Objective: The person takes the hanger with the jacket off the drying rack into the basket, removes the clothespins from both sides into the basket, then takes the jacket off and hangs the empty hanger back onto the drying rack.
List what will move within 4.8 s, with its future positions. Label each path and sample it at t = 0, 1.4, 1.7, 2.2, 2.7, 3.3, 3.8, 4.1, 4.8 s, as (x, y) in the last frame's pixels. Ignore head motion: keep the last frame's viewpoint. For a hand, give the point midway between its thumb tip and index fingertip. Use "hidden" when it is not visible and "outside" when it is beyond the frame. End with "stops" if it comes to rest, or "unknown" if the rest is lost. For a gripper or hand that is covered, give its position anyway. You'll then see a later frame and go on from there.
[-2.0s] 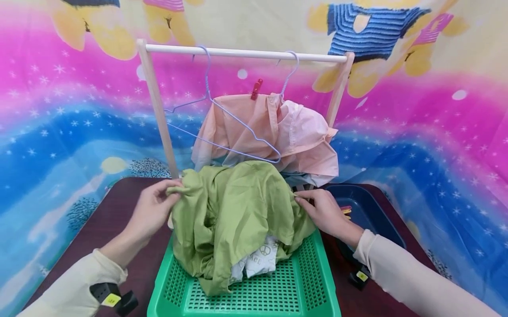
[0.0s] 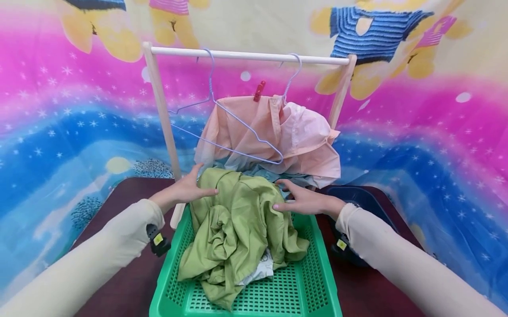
green shirt: (240, 231) (239, 226) (240, 238) (243, 243) (242, 244) (241, 245) (243, 245) (243, 238) (246, 264)
left hand: (212, 176) (211, 186) (223, 206) (222, 262) (216, 273) (226, 183) (232, 192) (230, 180) (247, 242)
right hand: (277, 193) (281, 200) (279, 221) (276, 253) (282, 253) (279, 197) (273, 197) (275, 189) (270, 229)

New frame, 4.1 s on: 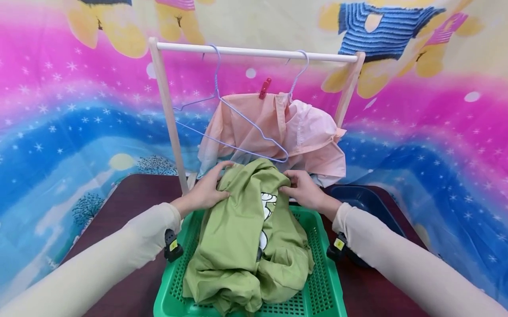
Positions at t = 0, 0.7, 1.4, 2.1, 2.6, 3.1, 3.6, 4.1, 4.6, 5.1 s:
green shirt: (248, 236) (251, 263) (251, 263) (252, 265) (253, 267) (255, 270) (256, 270) (255, 270) (255, 270) (250, 266)
left hand: (235, 178) (252, 240) (258, 239) (248, 272) (248, 274) (251, 274) (250, 273) (249, 273) (248, 274) (254, 253)
right hand: (280, 188) (275, 227) (278, 236) (273, 266) (273, 270) (274, 273) (274, 274) (274, 274) (274, 273) (275, 256)

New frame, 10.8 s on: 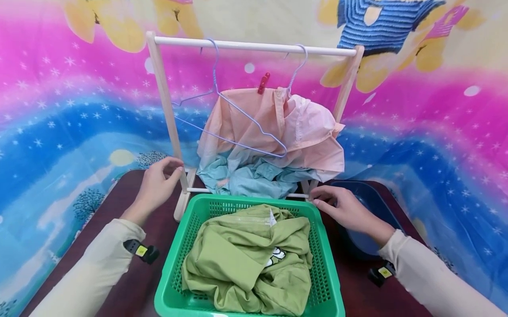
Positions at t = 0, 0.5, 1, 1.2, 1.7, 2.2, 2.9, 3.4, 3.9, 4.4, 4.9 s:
pink and teal jacket: (272, 139) (272, 139) (272, 139) (272, 139) (272, 140) (272, 140) (268, 140) (267, 141) (273, 133) (274, 144) (272, 154)
pale lavender hanger: (290, 84) (290, 84) (290, 84) (290, 84) (290, 84) (289, 84) (284, 84) (282, 85) (290, 74) (291, 90) (286, 108)
red clothespin: (264, 83) (264, 83) (264, 83) (264, 83) (264, 83) (264, 83) (258, 84) (256, 84) (261, 71) (261, 90) (259, 109)
left hand: (184, 165) (167, 144) (174, 129) (178, 128) (179, 132) stops
right hand: (314, 197) (317, 180) (328, 159) (332, 151) (337, 135) (329, 136) (327, 135) (326, 134) (336, 126) (337, 137) (333, 150)

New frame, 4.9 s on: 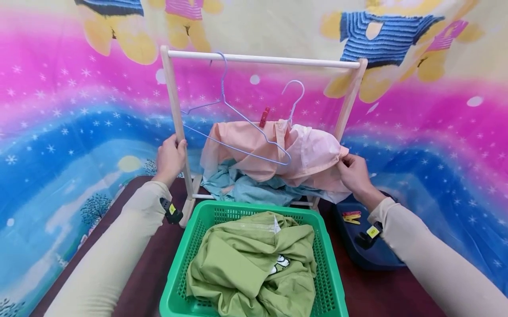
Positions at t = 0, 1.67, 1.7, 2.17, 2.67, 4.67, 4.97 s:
pink and teal jacket: (276, 161) (273, 183) (273, 184) (271, 185) (267, 184) hidden (257, 214)
pale lavender hanger: (291, 117) (293, 171) (293, 172) (289, 179) (277, 175) hidden (263, 186)
red clothespin: (264, 117) (264, 168) (264, 169) (262, 177) (247, 175) hidden (231, 202)

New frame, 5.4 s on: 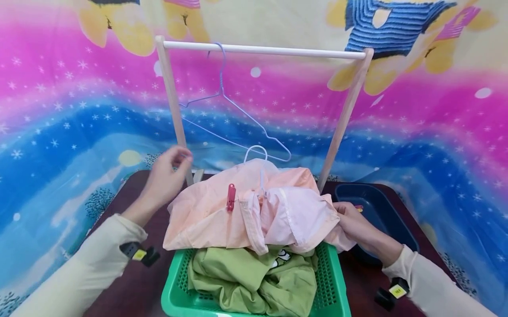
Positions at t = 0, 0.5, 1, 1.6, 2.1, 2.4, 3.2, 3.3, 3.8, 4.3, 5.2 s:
white clothespin: hidden hidden hidden (323, 207) (323, 205) (324, 204) (325, 200) (324, 200) (325, 201) (327, 202) (346, 199)
left hand: (195, 158) (222, 222) (222, 220) (223, 220) (221, 219) stops
right hand: (320, 214) (322, 207) (323, 197) (310, 208) (311, 209) (320, 205) (327, 202) (327, 202) (327, 203) (331, 203) (362, 198)

